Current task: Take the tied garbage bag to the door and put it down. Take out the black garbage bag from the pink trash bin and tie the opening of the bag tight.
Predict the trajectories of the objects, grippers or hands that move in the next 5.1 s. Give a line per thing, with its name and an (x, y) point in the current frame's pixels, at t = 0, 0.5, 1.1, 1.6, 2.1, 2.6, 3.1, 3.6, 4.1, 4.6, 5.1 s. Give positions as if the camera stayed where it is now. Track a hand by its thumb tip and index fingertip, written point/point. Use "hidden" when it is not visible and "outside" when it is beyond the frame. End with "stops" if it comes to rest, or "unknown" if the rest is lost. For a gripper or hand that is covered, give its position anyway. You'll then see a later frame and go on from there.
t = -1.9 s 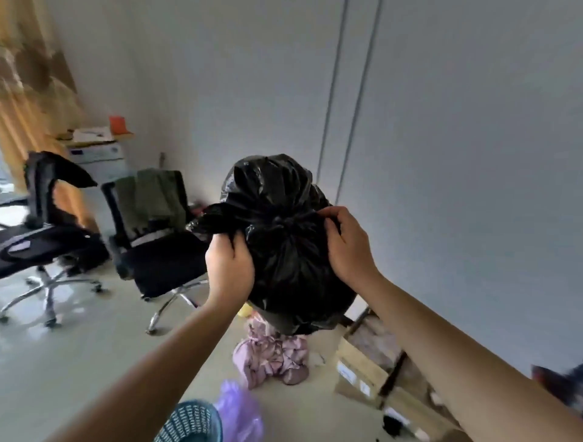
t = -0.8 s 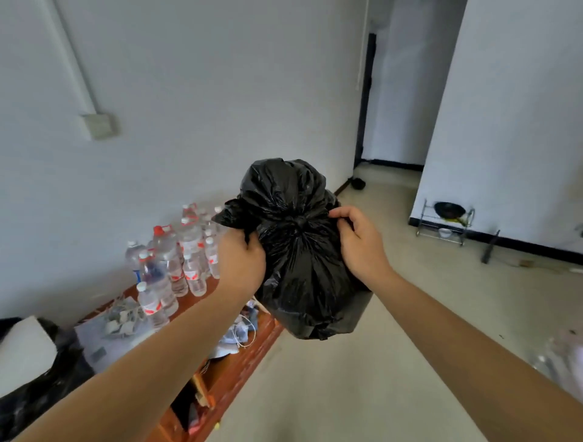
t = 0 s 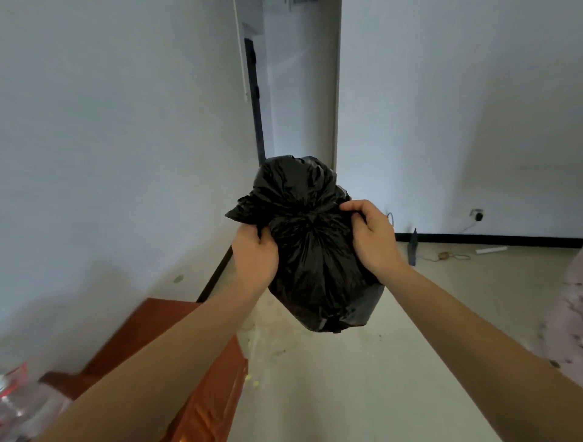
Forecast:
knotted black garbage bag: (310, 244) (278, 164) (280, 138) (281, 128) (270, 120) (278, 121) (267, 125) (266, 154) (267, 186) stops
left hand: (262, 228)/(265, 236) (251, 164)/(255, 165) (266, 139)/(268, 140) (268, 131)/(268, 133) (260, 121)/(261, 121) (272, 121)/(270, 122) (263, 131)/(263, 133) (263, 168)/(264, 169) (263, 197)/(263, 200) (260, 198)/(259, 202) (262, 138)/(260, 138)
right hand: (356, 215)/(339, 208) (301, 155)/(291, 151) (297, 135)/(292, 133) (290, 127)/(287, 126) (279, 118)/(280, 123) (287, 127)/(285, 127) (273, 133)/(272, 135) (272, 169)/(272, 171) (275, 199)/(272, 200) (274, 200)/(273, 201) (272, 140)/(272, 139)

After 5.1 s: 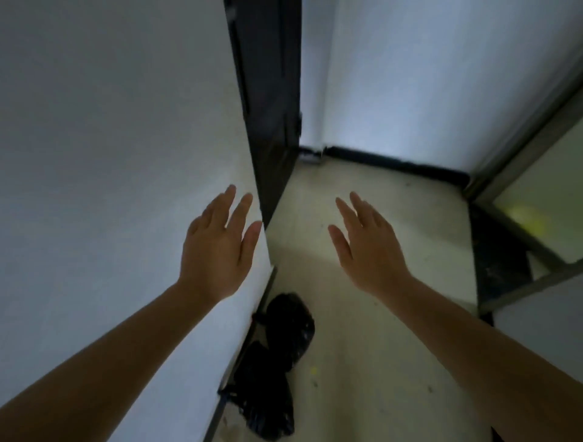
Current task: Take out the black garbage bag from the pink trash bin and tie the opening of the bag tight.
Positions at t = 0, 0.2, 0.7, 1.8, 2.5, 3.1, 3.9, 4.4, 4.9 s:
right hand: (334, 225)/(340, 198) outside unknown

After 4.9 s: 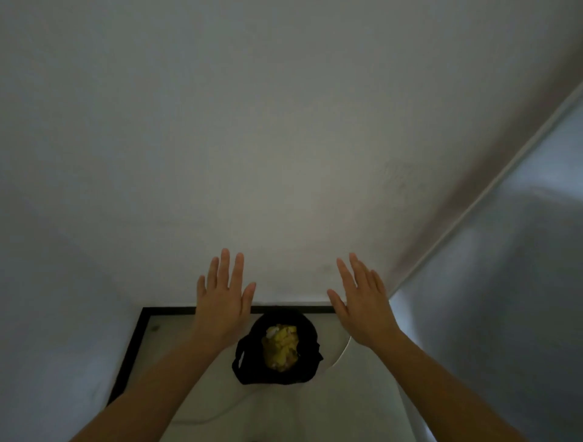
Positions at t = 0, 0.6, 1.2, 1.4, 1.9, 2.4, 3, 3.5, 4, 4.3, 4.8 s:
black garbage bag with yellow scraps: (280, 347) (280, 347) (282, 341) (281, 335) (284, 343) (288, 347) (285, 332) (280, 330) (278, 340) (275, 336) (271, 321)
left hand: (253, 280)/(239, 256) (243, 338)/(228, 338) (239, 345)/(242, 348) (260, 327)/(258, 325) (253, 343)/(251, 337) (263, 329)/(257, 332) (242, 325)/(242, 330) (254, 338)/(249, 334) (266, 372)/(235, 347) (264, 328)/(259, 330) (229, 300)/(237, 303)
right hand: (331, 290)/(341, 264) (317, 328)/(325, 326) (328, 332)/(328, 340) (299, 329)/(308, 330) (310, 334)/(312, 334) (302, 331)/(311, 335) (328, 309)/(328, 306) (309, 316)/(318, 310) (288, 375)/(307, 332) (281, 337)/(289, 327) (296, 298)/(293, 296)

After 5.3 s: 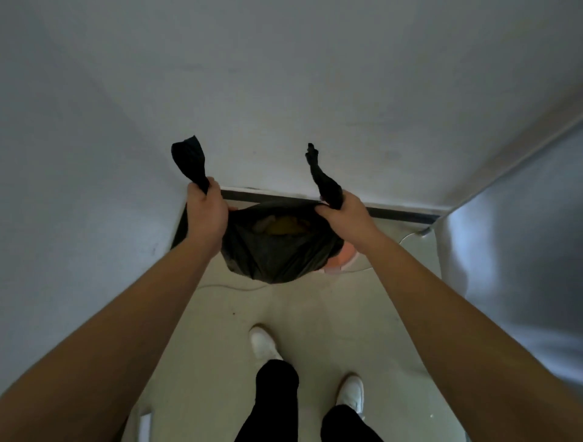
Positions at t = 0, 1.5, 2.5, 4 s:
black garbage bag with yellow scraps: (281, 242) (267, 305) (264, 305) (256, 304)
left hand: (213, 180)/(216, 182) (252, 280)/(253, 271) (247, 274)/(256, 276) (242, 276)/(246, 274)
right hand: (314, 205)/(318, 200) (264, 279)/(268, 280) (272, 285)/(274, 285) (269, 286)/(269, 291)

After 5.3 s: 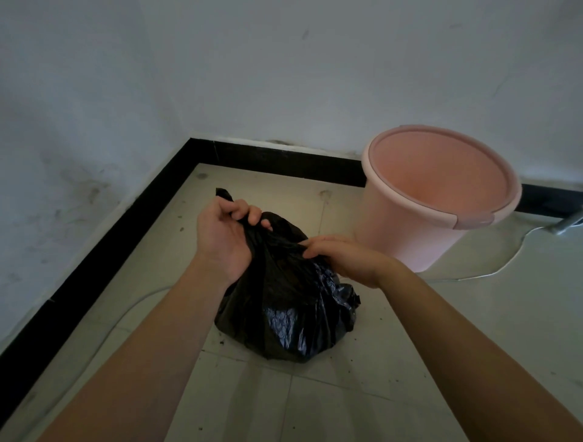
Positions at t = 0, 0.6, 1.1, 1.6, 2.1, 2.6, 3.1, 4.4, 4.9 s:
black garbage bag with yellow scraps: (284, 296) (285, 299) (296, 293) (294, 305) (299, 299) (290, 295) (290, 300) (291, 302) (292, 327)
left hand: (241, 208)/(235, 219) (247, 209)/(237, 221) (242, 204)/(273, 214) (202, 241)/(232, 262) (276, 268)/(266, 253) (274, 260)/(280, 263) (273, 280)/(272, 276) (239, 248)/(254, 252) (281, 258)/(283, 255)
right hand: (304, 252)/(288, 252) (325, 199)/(294, 228) (344, 204)/(315, 206) (376, 246)/(376, 266) (335, 260)/(330, 251) (309, 261)/(309, 253) (308, 277)/(308, 264) (332, 251)/(323, 261) (288, 278)/(294, 282)

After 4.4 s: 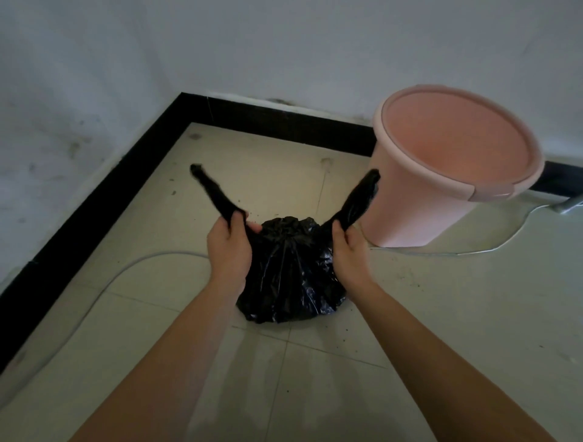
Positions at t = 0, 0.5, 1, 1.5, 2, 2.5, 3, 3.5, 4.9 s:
black garbage bag with yellow scraps: (290, 272) (290, 297) (279, 297) (285, 298) (288, 290) (274, 281) (273, 260) (282, 288) (293, 297)
left hand: (235, 213)/(251, 219) (282, 225)/(283, 223) (283, 249)/(276, 234) (274, 230)/(289, 244) (258, 218)/(284, 219) (271, 227)/(246, 235) (278, 241)/(249, 225) (257, 235)/(241, 229) (282, 250)/(270, 245)
right hand: (336, 220)/(325, 231) (288, 247)/(294, 251) (289, 251)/(287, 255) (298, 226)/(297, 225) (336, 184)/(319, 195) (329, 214)/(319, 222) (307, 238)/(305, 207) (285, 259)/(284, 252) (293, 242)/(286, 239)

